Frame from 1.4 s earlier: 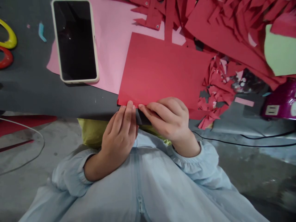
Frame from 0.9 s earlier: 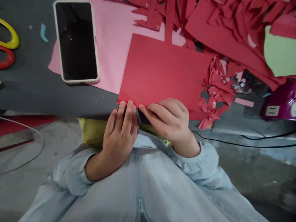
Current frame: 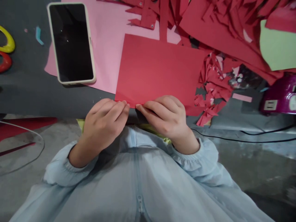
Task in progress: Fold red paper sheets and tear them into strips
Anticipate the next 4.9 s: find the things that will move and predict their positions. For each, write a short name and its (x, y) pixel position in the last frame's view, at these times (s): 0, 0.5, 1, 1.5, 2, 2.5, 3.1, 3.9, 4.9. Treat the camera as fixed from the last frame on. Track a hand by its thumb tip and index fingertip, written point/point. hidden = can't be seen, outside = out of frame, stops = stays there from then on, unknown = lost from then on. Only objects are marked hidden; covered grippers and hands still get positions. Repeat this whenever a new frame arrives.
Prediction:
left hand: (123, 114)/(132, 108) (129, 116)/(134, 109) (130, 117)/(134, 106) (128, 116)/(135, 105) (129, 117)/(133, 105) (128, 118)/(135, 103) (107, 119)/(111, 99) (122, 127)/(129, 109) (124, 124)/(128, 106)
right hand: (142, 110)/(138, 111) (142, 110)/(140, 113) (143, 111)/(138, 111) (154, 111)/(151, 114) (154, 111)/(151, 113) (153, 111)/(152, 115) (154, 111)/(151, 114) (139, 111)/(134, 109) (135, 111)/(132, 108)

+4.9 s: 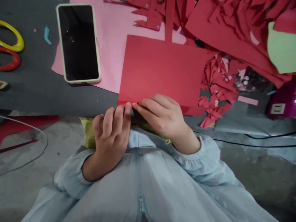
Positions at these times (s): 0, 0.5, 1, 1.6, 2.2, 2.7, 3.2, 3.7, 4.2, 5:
rectangular red paper sheet: (163, 74) (164, 75) (165, 75) (166, 75) (168, 74) stops
left hand: (127, 123)/(132, 106) (128, 120)/(133, 105) (129, 122)/(135, 104) (130, 118)/(135, 103) (133, 117)/(142, 101) (133, 118)/(156, 102) (144, 119)/(161, 100) (144, 120)/(160, 103) (144, 119)/(159, 103) (147, 117)/(167, 103)
right hand: (139, 110)/(136, 108) (145, 112)/(140, 109) (151, 111)/(145, 108) (168, 113)/(163, 113) (167, 112)/(162, 114) (179, 113)/(172, 115) (193, 110)/(185, 109) (192, 111)/(182, 111) (192, 113)/(178, 112) (193, 110)/(183, 112)

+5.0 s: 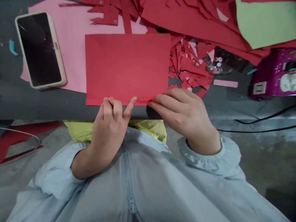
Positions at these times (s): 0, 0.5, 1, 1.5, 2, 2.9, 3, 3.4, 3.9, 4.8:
left hand: (118, 115)/(135, 99) (124, 114)/(141, 97) (132, 114)/(142, 99) (136, 112)/(152, 98) (140, 111)/(156, 98) (135, 115)/(139, 99) (134, 116)/(139, 99) (134, 114)/(153, 100) (122, 115)/(133, 99) (95, 118)/(97, 99)
right hand: (157, 104)/(153, 106) (161, 105)/(153, 105) (169, 104)/(164, 104) (170, 105)/(162, 105) (160, 114)/(160, 103) (143, 112)/(145, 97) (149, 112)/(151, 97) (160, 112)/(162, 98) (161, 113)/(164, 99) (109, 114)/(108, 100)

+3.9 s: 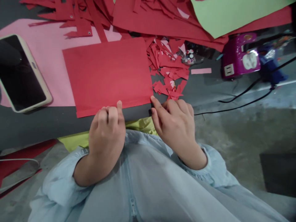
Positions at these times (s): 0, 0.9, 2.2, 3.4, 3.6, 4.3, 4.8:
rectangular red paper sheet: (110, 76) (109, 80) (110, 77) (110, 75) (111, 76) (112, 78) (104, 71)
left hand: (116, 121)/(123, 104) (90, 130)/(89, 111) (94, 127)/(95, 115) (88, 129)/(85, 111) (89, 129)/(86, 111) (93, 120)/(84, 113) (84, 108)/(81, 103)
right hand: (152, 111)/(152, 98) (104, 123)/(99, 109) (152, 111)/(151, 97) (151, 110)/(147, 98) (154, 110)/(151, 97) (145, 107)/(151, 99) (137, 81)/(139, 84)

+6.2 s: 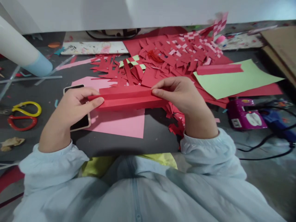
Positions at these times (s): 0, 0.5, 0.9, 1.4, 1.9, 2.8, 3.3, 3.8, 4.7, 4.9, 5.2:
rectangular red paper sheet: (127, 100) (131, 113) (134, 119) (133, 118) (131, 118) (130, 115) (131, 114) (131, 115) (131, 115) stops
left hand: (104, 100)/(100, 103) (111, 134)/(113, 132) (116, 146)/(118, 144) (118, 154)/(121, 148) (119, 153)/(120, 148) (112, 145)/(105, 143) (126, 165)/(126, 152) (123, 161)/(122, 148) (126, 159)/(127, 144) (127, 160)/(130, 144) (130, 160)/(133, 144)
right hand: (151, 92)/(152, 93) (157, 115)/(153, 116) (148, 139)/(144, 139) (146, 148)/(142, 145) (127, 149)/(130, 147) (128, 141)/(133, 142) (128, 141)/(133, 141) (130, 141)/(135, 144) (151, 139)/(155, 141) (153, 137)/(159, 141) (152, 136)/(159, 141)

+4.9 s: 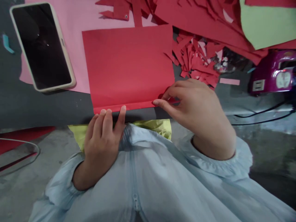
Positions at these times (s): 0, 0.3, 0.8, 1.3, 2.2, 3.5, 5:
rectangular red paper sheet: (130, 68) (131, 67) (132, 64) (134, 64) (130, 65) (132, 72) (141, 63)
left hand: (122, 127)/(127, 109) (126, 127)/(131, 109) (142, 129)/(143, 109) (152, 125)/(148, 106) (156, 120)/(165, 101) (100, 121)/(95, 106) (128, 21)/(123, 36)
right hand: (155, 100)/(161, 105) (154, 100)/(161, 106) (154, 97)/(157, 102) (168, 97)/(174, 102) (178, 110)/(169, 102) (165, 109)/(157, 99) (125, 12)/(126, 12)

